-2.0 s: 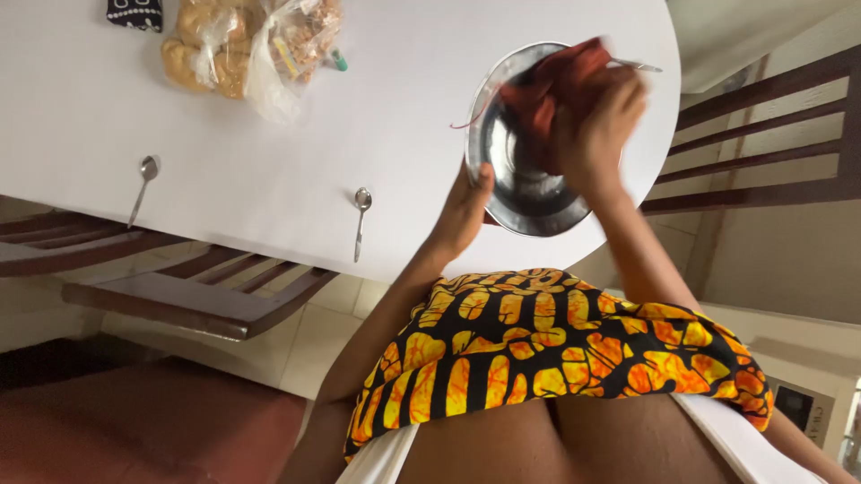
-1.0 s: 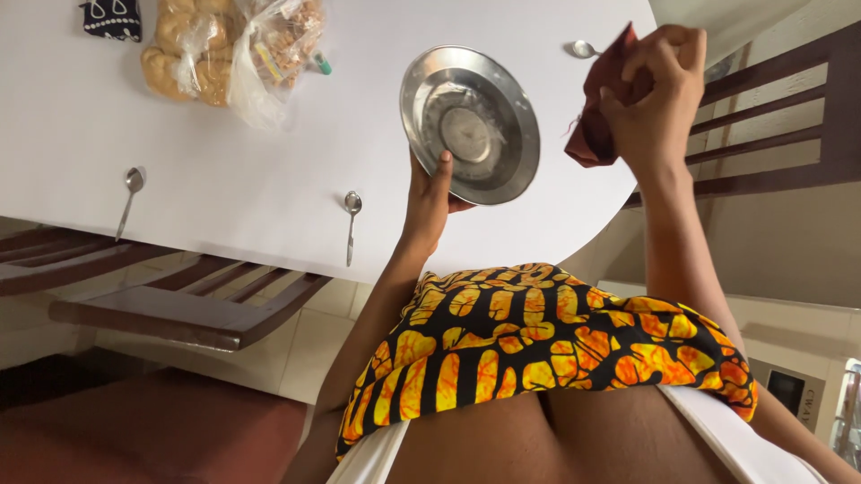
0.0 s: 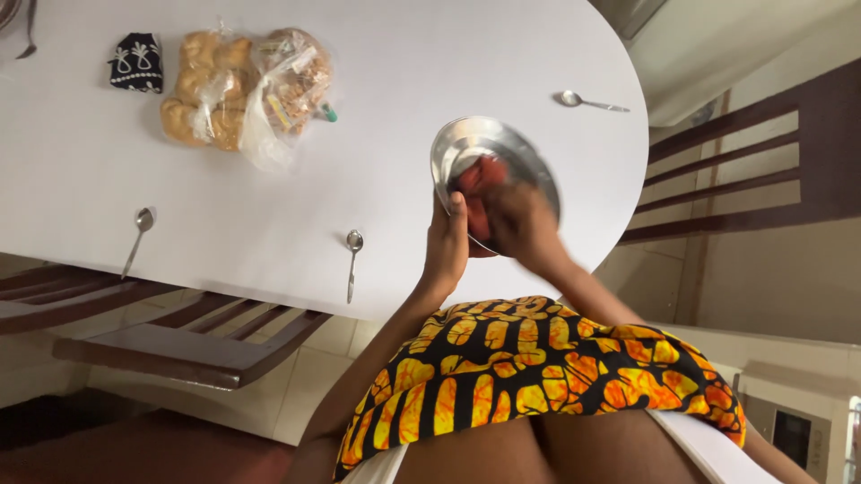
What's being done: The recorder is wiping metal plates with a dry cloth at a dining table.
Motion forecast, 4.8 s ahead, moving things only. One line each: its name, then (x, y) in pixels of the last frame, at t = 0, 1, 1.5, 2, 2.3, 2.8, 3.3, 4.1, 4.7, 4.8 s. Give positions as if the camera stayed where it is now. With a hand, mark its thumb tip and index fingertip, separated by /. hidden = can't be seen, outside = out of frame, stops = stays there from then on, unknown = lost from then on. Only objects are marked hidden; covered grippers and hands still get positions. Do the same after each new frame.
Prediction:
round steel plate: (495, 186) (482, 182) (489, 181) (483, 130) (536, 137) (517, 162) (512, 156) (534, 154) (532, 167) (495, 144)
rust-red cloth: (482, 191) (475, 216) (508, 214) (488, 154) (531, 80) (525, 97) (542, 100) (485, 124) (538, 86) (545, 115)
left hand: (455, 195)/(458, 175) (430, 197)/(434, 181) (441, 198)/(445, 182) (428, 140)/(443, 130) (472, 122)/(481, 117) (470, 161)/(474, 150) (475, 165)/(474, 150) (480, 158)/(490, 150) (474, 170)/(483, 156) (450, 164)/(450, 143)
right hand: (494, 225)/(481, 198) (497, 232)/(467, 227) (506, 226)/(495, 201) (490, 193)/(482, 184) (524, 99)/(534, 67) (512, 124)/(528, 75) (530, 131)/(538, 83) (484, 181)/(482, 133) (527, 137)/(518, 87) (526, 148)/(531, 103)

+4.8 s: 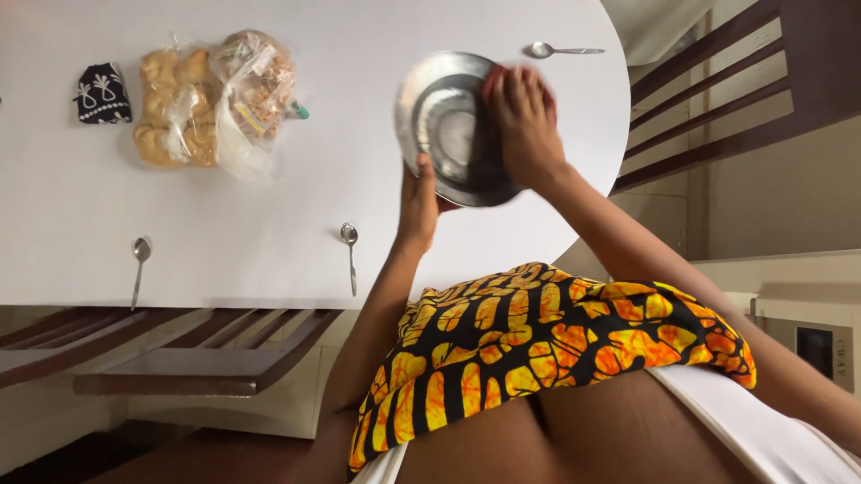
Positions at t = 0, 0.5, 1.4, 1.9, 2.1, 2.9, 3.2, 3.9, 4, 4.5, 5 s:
round steel plate: (464, 130) (448, 131) (478, 129) (457, 140) (482, 156) (457, 128) (451, 127) (415, 124) (421, 128) (426, 141) (478, 146)
rust-red cloth: (511, 91) (486, 125) (521, 107) (475, 186) (468, 121) (430, 178) (480, 147) (504, 136) (501, 139) (479, 185) (416, 147)
left hand: (420, 159)/(420, 136) (413, 161)/(411, 139) (436, 148)/(437, 131) (420, 153)/(415, 139) (425, 162)/(431, 152) (399, 152)/(423, 147) (404, 158)/(408, 136) (348, 155)/(357, 139) (357, 153)/(374, 143) (362, 156)/(372, 144) (387, 164)/(428, 155)
right hand: (498, 128)/(495, 81) (501, 157)/(489, 117) (506, 138)/(505, 89) (488, 195)/(486, 184) (467, 158)/(463, 149) (437, 203)/(412, 166) (478, 164)/(478, 126) (510, 173)/(496, 172) (509, 170)/(492, 168) (496, 207)/(481, 203) (428, 180)/(403, 152)

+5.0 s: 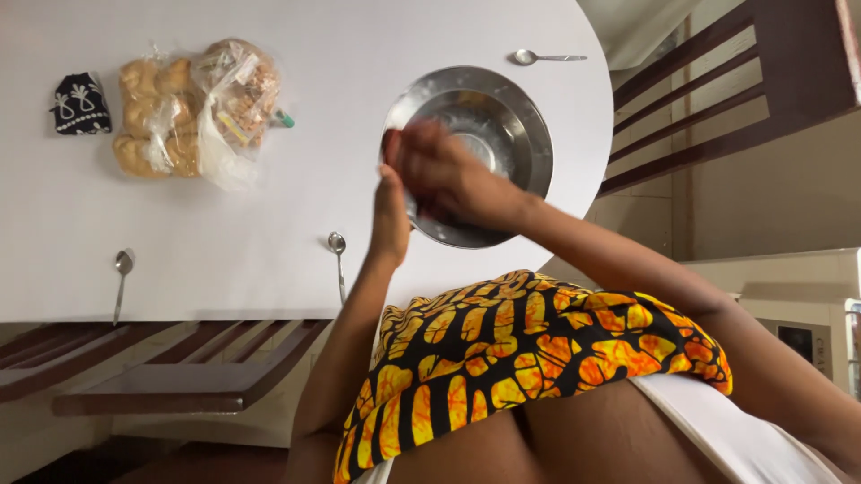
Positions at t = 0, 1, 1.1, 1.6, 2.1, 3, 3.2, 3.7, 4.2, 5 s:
round steel plate: (468, 156) (466, 177) (474, 182) (424, 137) (476, 194) (465, 128) (487, 186) (472, 137) (467, 98) (445, 186)
rust-red cloth: (406, 159) (482, 134) (487, 140) (481, 147) (497, 152) (516, 128) (490, 148) (520, 116) (508, 137) (488, 147)
left hand: (378, 175)/(418, 165) (434, 204)/(423, 156) (438, 202)/(429, 157) (416, 191)/(390, 162) (439, 206)/(429, 163) (400, 159)/(374, 131) (461, 158)/(436, 96) (427, 130)/(422, 119) (421, 144)/(393, 127) (433, 150)/(423, 114)
right hand: (418, 192)/(392, 164) (481, 129)/(492, 118) (487, 133)/(502, 114) (480, 138)/(484, 145) (496, 144)/(510, 136) (514, 118)/(533, 115) (486, 143)/(505, 130) (515, 103)/(526, 92) (513, 128)/(512, 141) (481, 135)/(506, 135)

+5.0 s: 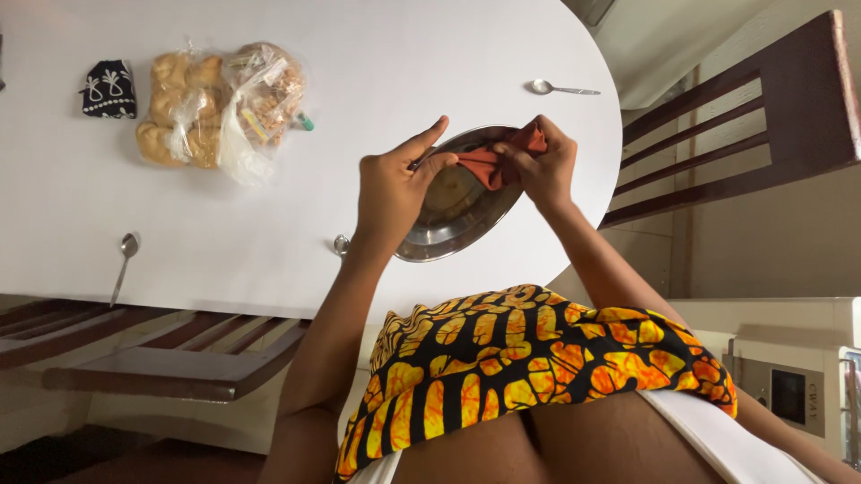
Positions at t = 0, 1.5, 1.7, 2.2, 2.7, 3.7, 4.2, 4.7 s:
round steel plate: (457, 192) (465, 106) (489, 145) (502, 158) (491, 105) (478, 178) (479, 171) (516, 163)
rust-red cloth: (500, 159) (481, 164) (525, 143) (537, 145) (505, 160) (473, 122) (494, 113) (525, 106)
left hand: (451, 155)/(444, 120) (425, 147)/(412, 137) (425, 134)/(357, 104) (461, 139)/(459, 132) (409, 148)/(406, 157) (431, 161)/(487, 160) (475, 189)/(480, 221) (497, 209)/(489, 238)
right hand: (495, 146)/(520, 148) (495, 163)/(491, 164) (548, 128)/(561, 129) (540, 124)/(551, 111) (525, 153)/(525, 151) (479, 157)/(471, 156) (514, 141)/(503, 106) (552, 105)/(539, 80)

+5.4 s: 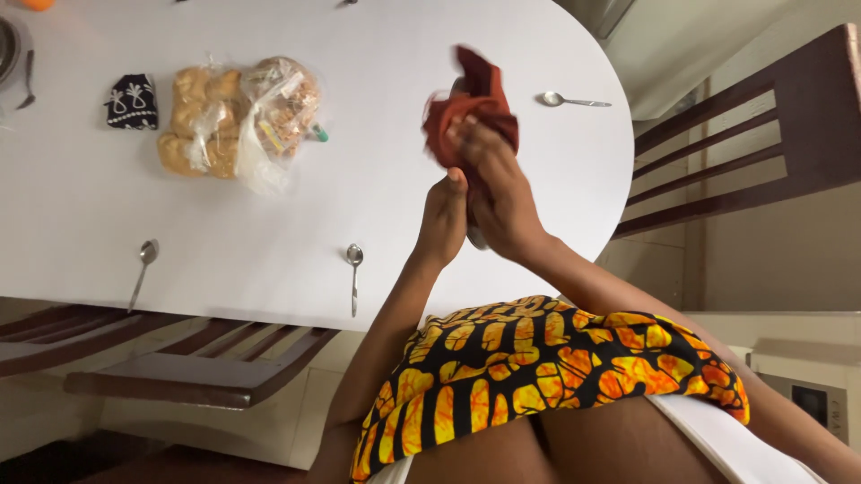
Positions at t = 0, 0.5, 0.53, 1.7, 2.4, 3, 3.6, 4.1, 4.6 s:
round steel plate: (474, 168) (489, 175) (491, 174) (522, 217) (486, 163) (498, 127) (504, 175) (477, 148) (467, 139)
rust-red cloth: (471, 112) (493, 96) (502, 96) (499, 116) (470, 144) (466, 165) (501, 123) (498, 159) (491, 164)
left hand: (454, 175)/(473, 203) (467, 184)/(502, 191) (468, 192)/(488, 207) (473, 189)/(468, 219) (477, 189)/(477, 165) (424, 156)/(468, 143) (446, 170)/(446, 209) (385, 153)/(418, 143) (383, 165)/(416, 143)
right hand: (466, 165)/(453, 135) (475, 175)/(465, 136) (496, 150)/(490, 114) (512, 139)/(506, 125) (465, 174)/(463, 161) (455, 193)/(447, 161) (516, 106)/(504, 83) (496, 181)/(487, 161) (462, 213)/(441, 188)

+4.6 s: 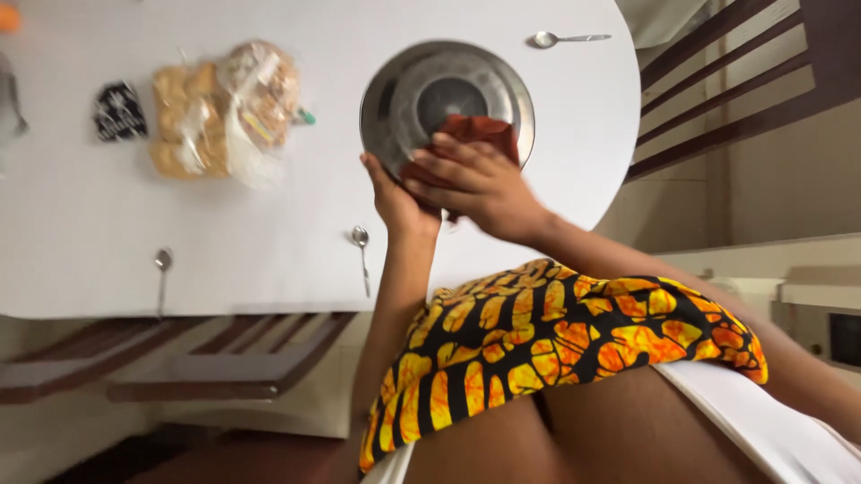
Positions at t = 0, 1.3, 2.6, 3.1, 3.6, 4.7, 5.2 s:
round steel plate: (447, 121) (474, 179) (480, 128) (482, 130) (479, 142) (466, 106) (464, 137)
rust-red cloth: (471, 145) (453, 87) (566, 115) (492, 83) (431, 131) (466, 169) (454, 184)
left hand: (363, 161)/(396, 132) (456, 164)/(458, 203) (402, 128)/(338, 104) (409, 149)/(434, 174) (406, 164)/(441, 164) (380, 126)/(402, 160) (395, 150)/(422, 177)
right hand: (448, 200)/(422, 178) (456, 129)/(430, 106) (537, 98)/(547, 103) (476, 127)/(465, 97) (453, 193)/(429, 162) (479, 200)/(449, 196) (466, 205)/(445, 191)

